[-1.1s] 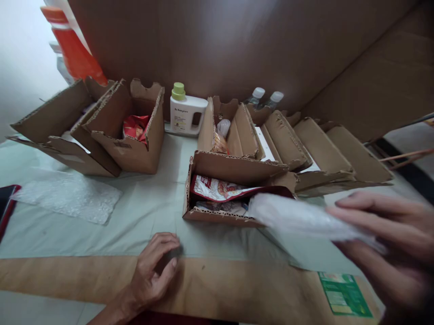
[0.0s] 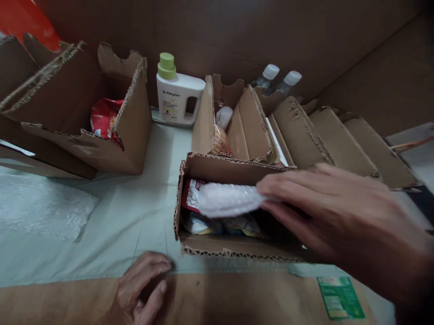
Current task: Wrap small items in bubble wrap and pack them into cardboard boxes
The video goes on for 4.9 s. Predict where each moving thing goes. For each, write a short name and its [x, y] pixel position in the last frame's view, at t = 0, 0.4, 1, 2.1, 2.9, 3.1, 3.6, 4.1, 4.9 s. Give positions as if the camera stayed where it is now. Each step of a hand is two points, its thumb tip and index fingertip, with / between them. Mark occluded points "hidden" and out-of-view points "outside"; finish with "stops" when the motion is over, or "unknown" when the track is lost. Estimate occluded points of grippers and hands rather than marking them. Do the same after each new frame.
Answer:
folded bubble wrap bundle: [234, 200] [261, 232] [219, 227] [218, 231] stops
cardboard box with red-and-white pouch: [237, 209] [237, 209] [237, 209] [237, 209] [230, 259] [279, 297] [194, 262] [186, 249] [163, 196]
left hand: [161, 279]/[174, 269] [161, 279]/[173, 270] [161, 279]/[171, 272] [160, 278]/[157, 244] [171, 322]/[151, 237] outside/[174, 251] [140, 265]/[135, 215] [152, 316]/[135, 254] [141, 250]/[142, 238]
right hand: [266, 199]/[264, 204] [281, 236]/[282, 230] [251, 225]/[240, 222] unknown

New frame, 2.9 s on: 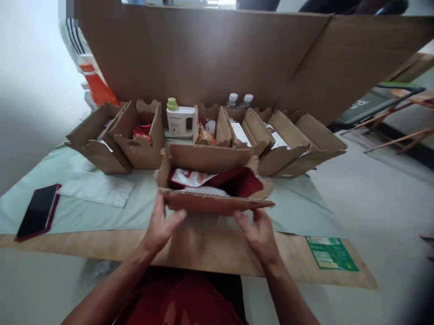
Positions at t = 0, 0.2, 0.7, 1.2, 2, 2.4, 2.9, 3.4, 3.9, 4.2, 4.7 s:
cardboard box with red-and-white pouch: [212, 185] [236, 200] [193, 193] [189, 190] [176, 165] [182, 167] [179, 149] [179, 141] [176, 130] stops
cardboard box with red snack packets: [140, 135] [140, 135] [140, 135] [140, 135] [140, 135] [140, 135] [140, 135] [140, 135] [140, 135] [140, 135] [128, 139]
left hand: [184, 213]/[172, 187] [197, 227]/[185, 197] [167, 196]/[162, 179] [175, 229]/[163, 202] [166, 202]/[165, 197] [166, 205]/[169, 201] [167, 181]/[168, 178] [169, 165]/[168, 166] [164, 220]/[171, 216] [157, 226]/[163, 224] [140, 223]/[139, 213]
right hand: [236, 212]/[236, 205] [252, 220]/[251, 212] [218, 232]/[224, 211] [217, 215]/[220, 198] [196, 202]/[193, 194] [194, 210]/[195, 197] [192, 210]/[193, 191] [192, 211]/[189, 197] [185, 198]/[179, 194] [153, 146]/[147, 139] [135, 145]/[140, 148]

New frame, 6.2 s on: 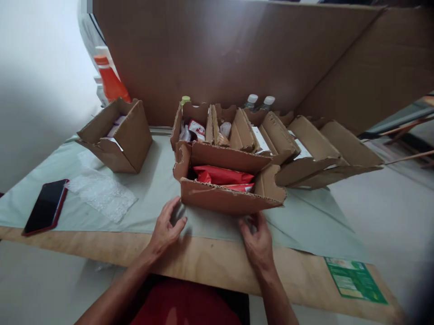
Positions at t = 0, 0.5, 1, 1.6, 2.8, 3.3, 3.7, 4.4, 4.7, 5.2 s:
bubble wrap sheet: [102, 195] [103, 191] [165, 215] [165, 215] [168, 234] [165, 225] [162, 212] stops
left hand: [184, 216]/[181, 197] [119, 209]/[122, 205] [203, 269]/[204, 244] [156, 255]/[163, 246] [137, 207]/[140, 200] [155, 266]/[159, 235] [151, 242]/[159, 233] [150, 232]/[153, 220] [150, 242]/[151, 228] [152, 226]/[155, 217]
right hand: [243, 217]/[249, 206] [238, 224]/[245, 211] [241, 225]/[247, 212] [241, 226]/[243, 215] [196, 254]/[196, 231] [180, 261]/[174, 249] [188, 249]/[188, 224] [175, 243]/[166, 235] [173, 236]/[165, 234] [173, 232]/[168, 223]

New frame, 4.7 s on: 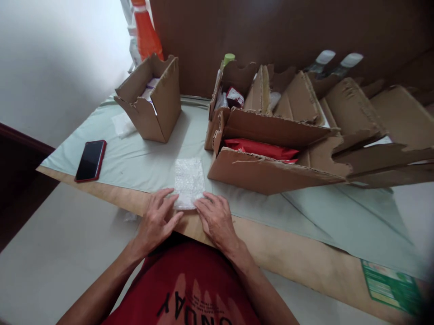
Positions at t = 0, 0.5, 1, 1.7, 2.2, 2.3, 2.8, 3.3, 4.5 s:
bubble wrap sheet: [189, 183] [191, 182] [194, 187] [196, 193] [193, 197] [194, 202] [215, 220] [369, 157] [199, 88]
left hand: [179, 208]/[181, 196] [179, 194]/[182, 187] [182, 198]/[189, 194] [186, 196]/[190, 194] [185, 199]/[192, 180] [185, 203]/[192, 192] [195, 212]/[209, 197] [225, 160]/[239, 157] [219, 177]/[209, 141]
right hand: [200, 207]/[192, 204] [200, 203]/[196, 195] [203, 203]/[201, 196] [205, 197]/[203, 190] [202, 202]/[201, 193] [204, 206]/[206, 189] [232, 222]/[224, 222] [381, 161]/[376, 158] [326, 184]/[322, 166]

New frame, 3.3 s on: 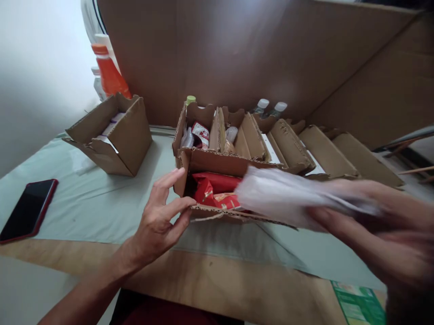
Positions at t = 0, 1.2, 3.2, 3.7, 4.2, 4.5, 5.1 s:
cardboard box with red snack packets: [227, 190] [229, 190] [161, 199] [153, 180] [160, 145] [159, 139] [159, 139]
bubble wrap sheet: [298, 200] [161, 124] stops
cardboard box with white-and-purple packs: [111, 135] [111, 135] [111, 135] [111, 135] [111, 135] [111, 135] [99, 147]
left hand: [185, 203]/[197, 200] [183, 217]/[168, 183] unknown
right hand: [305, 206]/[303, 200] [275, 221]/[271, 199] [185, 231]/[188, 210] [177, 227]/[179, 202] [182, 218]/[178, 203] [182, 217]/[177, 206] [178, 217]/[172, 213]

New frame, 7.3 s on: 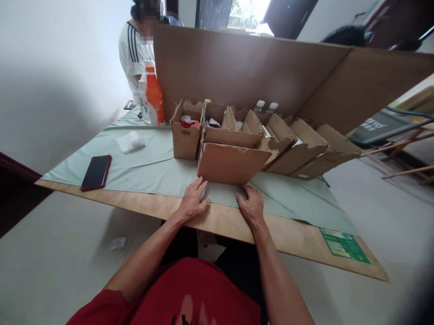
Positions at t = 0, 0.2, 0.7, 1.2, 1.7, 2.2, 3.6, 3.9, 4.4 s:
bubble wrap sheet: [130, 142] [130, 142] [130, 142] [131, 143] [119, 134] [186, 190] [226, 207] [233, 207] [251, 210]
left hand: [206, 200]/[208, 183] [209, 202]/[208, 182] [202, 195]/[204, 188] [130, 150]/[130, 143] [128, 128]/[129, 130] [216, 161]/[214, 165] [205, 201]/[212, 199] [205, 203]/[213, 199] [220, 208]/[227, 205]
right hand: [238, 192]/[239, 186] [236, 192]/[238, 185] [239, 192]/[237, 190] [240, 192]/[238, 190] [241, 191]/[239, 190] [205, 189]/[215, 165] [241, 211]/[234, 201] [278, 211]/[278, 204] [285, 207]/[287, 207]

